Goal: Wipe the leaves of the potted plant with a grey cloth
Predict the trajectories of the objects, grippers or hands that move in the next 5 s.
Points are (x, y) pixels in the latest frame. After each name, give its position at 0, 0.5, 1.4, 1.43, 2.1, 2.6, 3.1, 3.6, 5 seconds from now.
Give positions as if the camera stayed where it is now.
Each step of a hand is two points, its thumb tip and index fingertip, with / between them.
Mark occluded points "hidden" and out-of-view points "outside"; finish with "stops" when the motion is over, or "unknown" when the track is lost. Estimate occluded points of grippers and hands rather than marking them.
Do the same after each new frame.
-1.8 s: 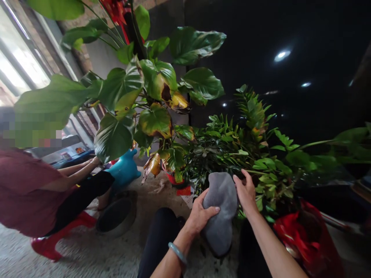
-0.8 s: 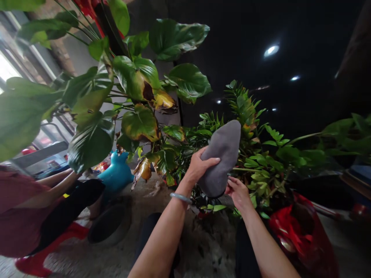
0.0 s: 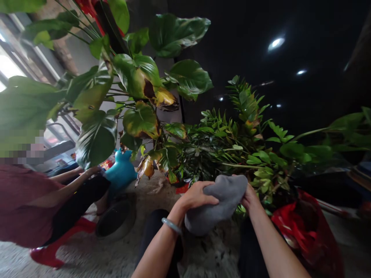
grey cloth: (217, 203) (217, 201) (217, 182) (216, 193) (214, 210) (211, 212) (212, 214) (206, 215) (185, 179)
left hand: (219, 198)/(221, 184) (218, 197)/(220, 183) (216, 184)/(215, 169) (216, 191)/(216, 176) (215, 206)/(215, 187) (208, 212)/(208, 192) (211, 211)/(210, 190) (207, 210)/(204, 189) (184, 182)/(179, 172)
right hand: (233, 178)/(234, 178) (235, 176)/(234, 178) (232, 178)/(233, 175) (233, 178)/(234, 176) (243, 173)/(231, 176) (244, 174)/(231, 175) (240, 173)/(228, 176) (238, 174)/(228, 177) (228, 177)/(220, 176)

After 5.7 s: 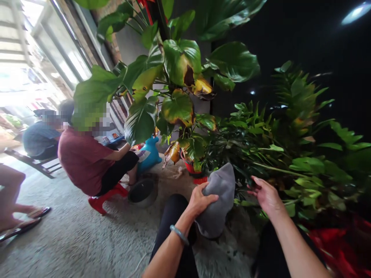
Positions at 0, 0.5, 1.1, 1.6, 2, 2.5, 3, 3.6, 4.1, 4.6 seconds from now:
grey cloth: (217, 199) (214, 188) (216, 197) (220, 185) (233, 151) (240, 145) (241, 145) (252, 162) (255, 160) (233, 188)
left hand: (216, 193)/(213, 182) (213, 182)/(209, 171) (215, 190)/(214, 179) (222, 180)/(220, 168) (231, 158)/(227, 144) (238, 151)/(234, 137) (239, 152)/(235, 137) (249, 167)/(246, 152) (251, 163)/(248, 148) (233, 187)/(232, 173)
right hand: (253, 179)/(253, 178) (251, 181)/(254, 177) (254, 181)/(257, 178) (253, 181)/(257, 177) (256, 179)/(259, 176) (261, 178)/(263, 177) (262, 179)/(265, 177) (258, 182)/(264, 182) (258, 181)/(264, 180) unknown

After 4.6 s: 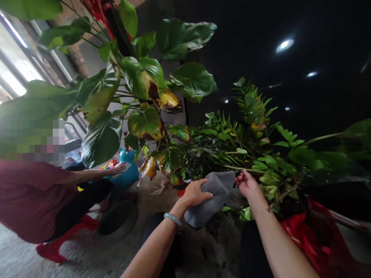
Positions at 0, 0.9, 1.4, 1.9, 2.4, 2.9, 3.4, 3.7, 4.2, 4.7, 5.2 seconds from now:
grey cloth: (211, 197) (225, 138) (220, 160) (218, 166) (213, 190) (212, 200) (210, 204) (212, 178) (209, 169) (196, 161) (188, 169)
left hand: (210, 196)/(210, 181) (220, 152)/(212, 136) (218, 163)/(211, 147) (216, 168)/(210, 152) (213, 187)/(208, 171) (213, 197)/(209, 178) (211, 199)/(209, 181) (209, 181)/(205, 165) (206, 179)/(202, 163) (194, 170)/(188, 154) (186, 170)/(180, 156)

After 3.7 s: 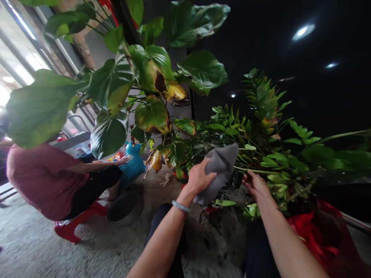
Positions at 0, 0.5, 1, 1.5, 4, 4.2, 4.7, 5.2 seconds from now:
grey cloth: (217, 173) (215, 164) (203, 156) (193, 163) (193, 202) (197, 160) (197, 154) (197, 159)
left hand: (214, 176)/(211, 160) (211, 174)/(208, 158) (200, 165)/(194, 149) (192, 164)/(186, 150) unknown
right hand: (244, 169)/(250, 173) (241, 170)/(248, 171) (229, 171)/(229, 177) (207, 176)/(211, 174) (195, 194)/(195, 176) (198, 167)/(204, 150) stops

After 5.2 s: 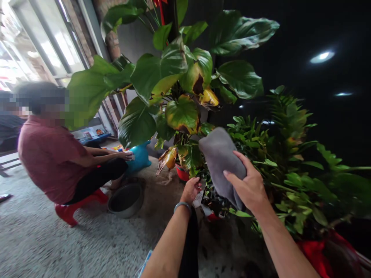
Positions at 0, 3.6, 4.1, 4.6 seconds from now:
grey cloth: (223, 164) (214, 161) (217, 162) (222, 181)
right hand: (225, 173)/(229, 156) (217, 169)/(220, 154) (221, 168)/(225, 153) (228, 184)/(230, 167)

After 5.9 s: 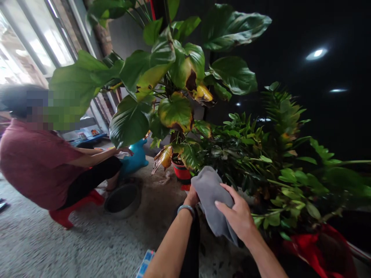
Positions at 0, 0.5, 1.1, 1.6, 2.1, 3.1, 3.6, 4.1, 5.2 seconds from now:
grey cloth: (214, 202) (220, 213) (236, 221) (233, 227) (228, 230) (238, 226) (231, 226) (232, 223) (250, 192)
right hand: (219, 199)/(218, 183) (229, 210)/(226, 194) (244, 212)/(244, 196) (242, 222)/(240, 204) (238, 224)/(237, 207) (252, 214)/(254, 205) (244, 213)/(243, 203) (245, 210)/(243, 203) (256, 188)/(260, 180)

